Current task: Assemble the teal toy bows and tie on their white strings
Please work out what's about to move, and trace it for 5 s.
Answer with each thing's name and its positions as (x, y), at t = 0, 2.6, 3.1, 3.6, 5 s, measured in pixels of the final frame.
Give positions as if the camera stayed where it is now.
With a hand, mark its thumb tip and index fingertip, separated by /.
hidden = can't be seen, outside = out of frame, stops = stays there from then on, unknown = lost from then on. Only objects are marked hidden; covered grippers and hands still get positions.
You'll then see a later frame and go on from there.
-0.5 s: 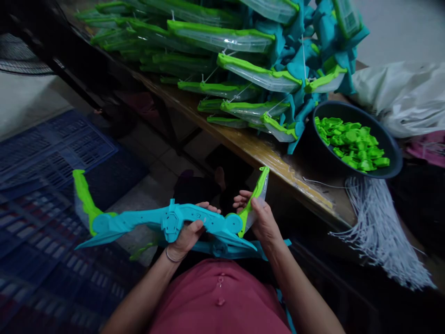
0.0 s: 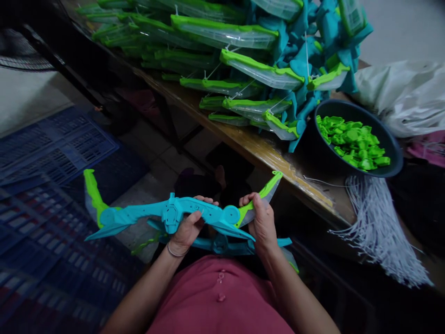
teal toy bow with green limbs: (172, 214) (182, 208) (190, 210) (192, 205) (169, 207)
left hand: (200, 210)/(200, 198) (207, 209)/(210, 197) (214, 218)/(220, 204) (211, 215)/(217, 203) unknown

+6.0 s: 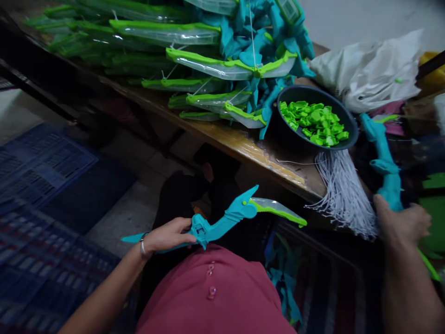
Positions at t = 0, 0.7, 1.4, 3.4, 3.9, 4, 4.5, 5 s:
teal toy bow with green limbs: (200, 230) (146, 166) (113, 158) (175, 205) (160, 203) (156, 203) (111, 191) (128, 188)
left hand: (200, 241)/(200, 239) (163, 178)/(166, 168) (125, 162)/(135, 161) unknown
right hand: (372, 189)/(406, 198) (248, 202)/(246, 196) (197, 233)/(198, 229) (205, 212)/(208, 211) (212, 217)/(215, 216) (214, 216)/(216, 215) (207, 226)/(215, 215) (209, 230)/(214, 219)

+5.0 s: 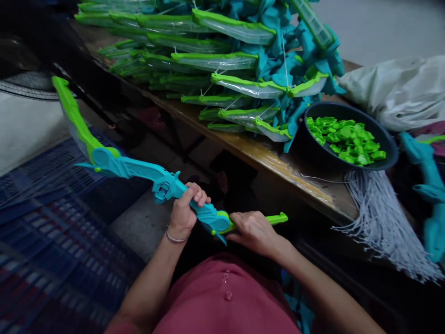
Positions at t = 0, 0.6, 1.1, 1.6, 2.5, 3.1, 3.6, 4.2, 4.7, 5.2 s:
teal toy bow with green limbs: (167, 187) (186, 189) (225, 216) (227, 224) (217, 231) (213, 228) (221, 215) (225, 220) (226, 216) (229, 218)
small green plastic cap: hidden hidden hidden hidden hidden (333, 130) (275, 168) (230, 222) (229, 222) (231, 226)
left hand: (200, 185)/(192, 197) (177, 187)/(190, 178) (220, 209)/(225, 197) (222, 222)/(227, 206) (210, 225)/(213, 208) (201, 217)/(210, 204) (213, 210)/(218, 193) (219, 215)/(222, 201) (229, 231)/(225, 203) (237, 235)/(229, 201)
right hand: (228, 237)/(234, 227) (233, 254)/(244, 238) (368, 194)/(373, 204) (371, 197)/(366, 200) (309, 135)/(313, 136) (331, 117)/(329, 122) (275, 169)/(278, 166) (237, 220)/(237, 223) (234, 217)/(231, 220) (237, 221)/(234, 220)

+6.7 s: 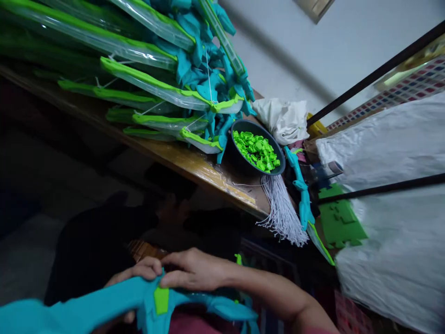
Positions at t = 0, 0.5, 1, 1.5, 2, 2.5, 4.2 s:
teal toy bow with green limbs: (157, 299) (148, 252) (153, 252) (154, 257) (159, 262) (157, 268) outside
small green plastic cap: (161, 300) hidden hidden hidden hidden hidden outside
small green plastic cap: hidden (267, 163) (228, 196) (154, 259) (163, 265) (156, 278) hidden
left hand: (126, 315)/(146, 276) (133, 250)/(137, 241) (142, 254)/(148, 239) (149, 263)/(151, 242) (161, 271)/(157, 254) (153, 269)/(154, 257) outside/(58, 216)
right hand: (161, 279)/(160, 271) (267, 144)/(267, 155) unknown

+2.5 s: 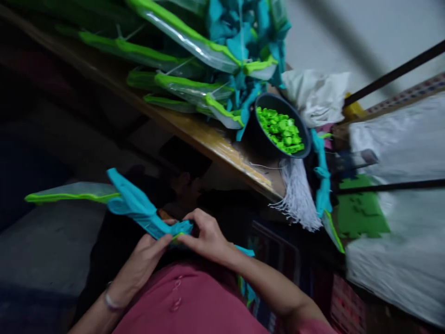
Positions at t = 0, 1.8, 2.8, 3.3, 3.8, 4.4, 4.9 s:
teal toy bow with green limbs: (177, 230) outside hidden hidden hidden (188, 235) (188, 239)
white string: hidden hidden (252, 186) (232, 190) (264, 211) (217, 213) (214, 213)
left hand: (174, 230)/(174, 221) (45, 187)/(100, 162) unknown

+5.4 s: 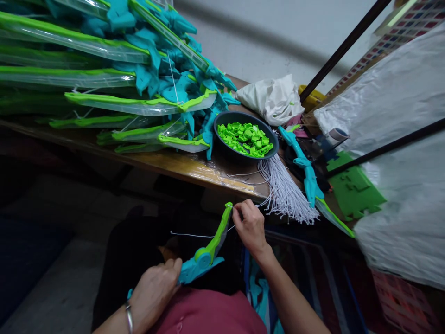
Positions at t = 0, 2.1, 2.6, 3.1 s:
teal toy bow with green limbs: (185, 272) hidden hidden (102, 289)
white string: (200, 237) (256, 240) (40, 310) (86, 287)
right hand: (237, 208)/(234, 212) (184, 219)/(181, 221) (49, 310)/(41, 304) (101, 276)/(88, 289)

